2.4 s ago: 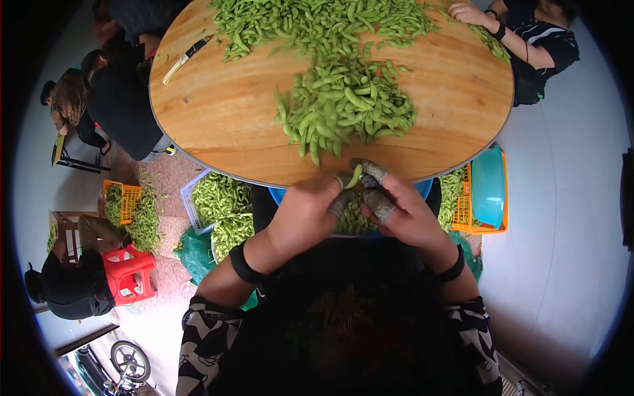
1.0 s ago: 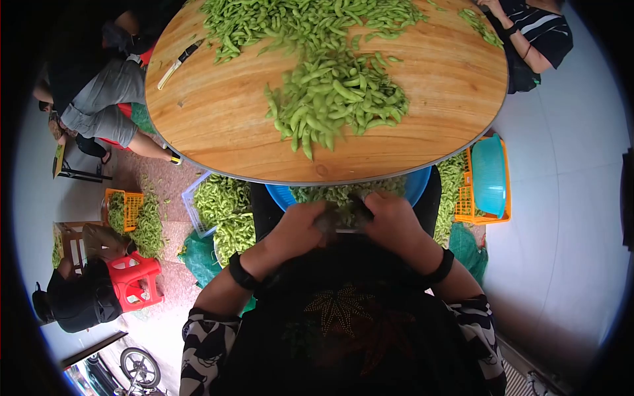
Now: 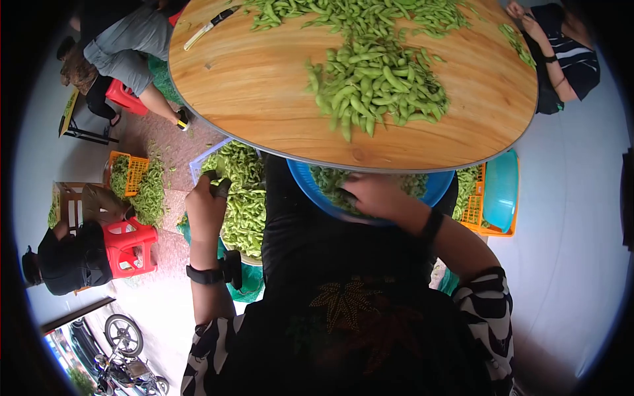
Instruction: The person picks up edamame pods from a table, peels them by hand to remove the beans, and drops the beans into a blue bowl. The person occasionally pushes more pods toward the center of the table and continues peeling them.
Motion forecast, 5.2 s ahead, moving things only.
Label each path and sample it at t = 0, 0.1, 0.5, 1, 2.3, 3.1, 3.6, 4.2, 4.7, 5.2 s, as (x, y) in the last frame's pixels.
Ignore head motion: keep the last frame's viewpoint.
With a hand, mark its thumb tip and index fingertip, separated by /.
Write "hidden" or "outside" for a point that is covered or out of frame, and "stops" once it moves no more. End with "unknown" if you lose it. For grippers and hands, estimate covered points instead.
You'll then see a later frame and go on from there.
green edamame pod: hidden hidden hidden (343, 180) (384, 175) hidden hidden (389, 185) (278, 150) hidden
left hand: (226, 182)/(217, 179) (215, 188)/(202, 180) (289, 201)/(291, 197) (337, 198)/(343, 193) (369, 196)/(369, 195) (355, 197)/(358, 191) (369, 186)/(370, 177) (369, 194)/(386, 173) (269, 171)/(270, 152) (362, 175)/(369, 157)
right hand: (351, 197)/(349, 190) (330, 180)/(327, 171) (345, 198)/(352, 189) (364, 211)/(365, 200) (401, 191)/(398, 172) (394, 201)/(401, 180) (394, 197)/(407, 190) (401, 195)/(401, 186) (391, 79)/(406, 74) (392, 161)/(382, 154)

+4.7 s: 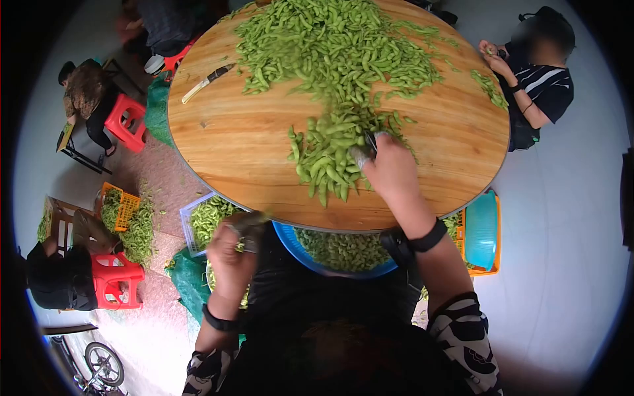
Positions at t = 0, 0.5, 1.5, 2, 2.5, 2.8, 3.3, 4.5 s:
green edamame pod: hidden (354, 217) (361, 239) (362, 233) (329, 240) (313, 243) hidden hidden
left hand: (255, 232)/(256, 217) (334, 238)/(340, 223) (348, 252)/(352, 246) (354, 247)/(351, 242) (345, 271)/(350, 266) (305, 256)/(310, 246) (264, 226)/(261, 209) (341, 250)/(341, 245)
right hand: (361, 149)/(376, 143) (360, 225)/(352, 219) (378, 246)/(359, 236) (373, 256)/(363, 234) (360, 266)/(368, 253) (369, 258)/(374, 249) (332, 179)/(345, 171) (359, 252)/(345, 235)

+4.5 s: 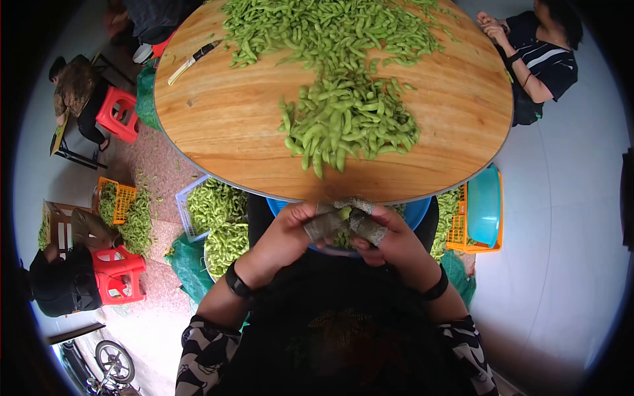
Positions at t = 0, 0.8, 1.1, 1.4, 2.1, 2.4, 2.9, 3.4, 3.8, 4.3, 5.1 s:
green edamame pod: (345, 213) (351, 214) (284, 205) (228, 197) hidden hidden hidden hidden hidden hidden hidden
green edamame pod: hidden hidden hidden hidden (346, 193) (333, 194) (342, 202) (345, 212) (348, 204) hidden hidden
left hand: (339, 226)/(339, 220) (337, 227)/(340, 233) (335, 243)/(337, 236) (228, 214)/(221, 196) (348, 218)/(357, 192) (330, 209)/(337, 198) (326, 213)/(334, 202) (348, 227)/(346, 218) (345, 219)/(342, 207) (347, 243)/(344, 242) (256, 206)/(251, 198)
right hand: (359, 228)/(343, 209) (366, 226)/(362, 209) (361, 233)/(367, 214) (362, 186)/(368, 169) (361, 211)/(359, 201) (362, 222)/(356, 190) (360, 222)/(346, 197) (363, 226)/(349, 207) (366, 226)/(354, 216) (354, 235)/(357, 212) (354, 177)/(360, 165)

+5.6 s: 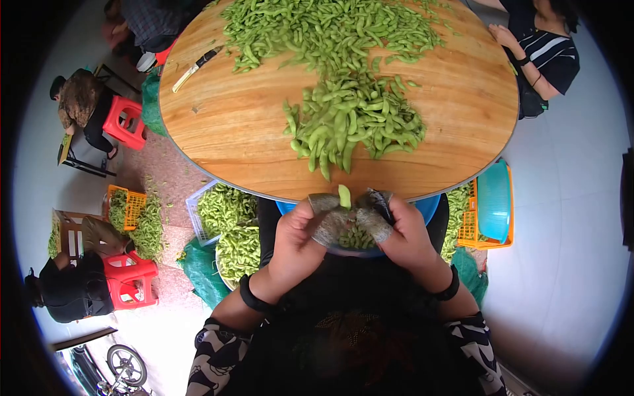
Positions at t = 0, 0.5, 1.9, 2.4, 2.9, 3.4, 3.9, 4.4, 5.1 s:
green edamame pod: (345, 196) (351, 201) hidden (274, 211) hidden hidden hidden hidden hidden
green edamame pod: hidden hidden hidden hidden (365, 161) (358, 194) (361, 202) (364, 207) (361, 215)
left hand: (339, 220)/(344, 203) (345, 228)/(350, 215) (339, 245)/(350, 237) (263, 226)/(271, 214) (333, 221)/(336, 208) (356, 215)/(363, 208) (349, 216)/(351, 206) (352, 219)/(349, 209) (353, 234)/(354, 233)
right hand: (367, 220)/(368, 205) (368, 233)/(359, 203) (364, 235)/(372, 218) (370, 215)/(373, 199) (371, 187)/(383, 168) (373, 222)/(368, 193) (379, 221)/(362, 204) (378, 224)/(364, 213) (377, 230)/(376, 210)

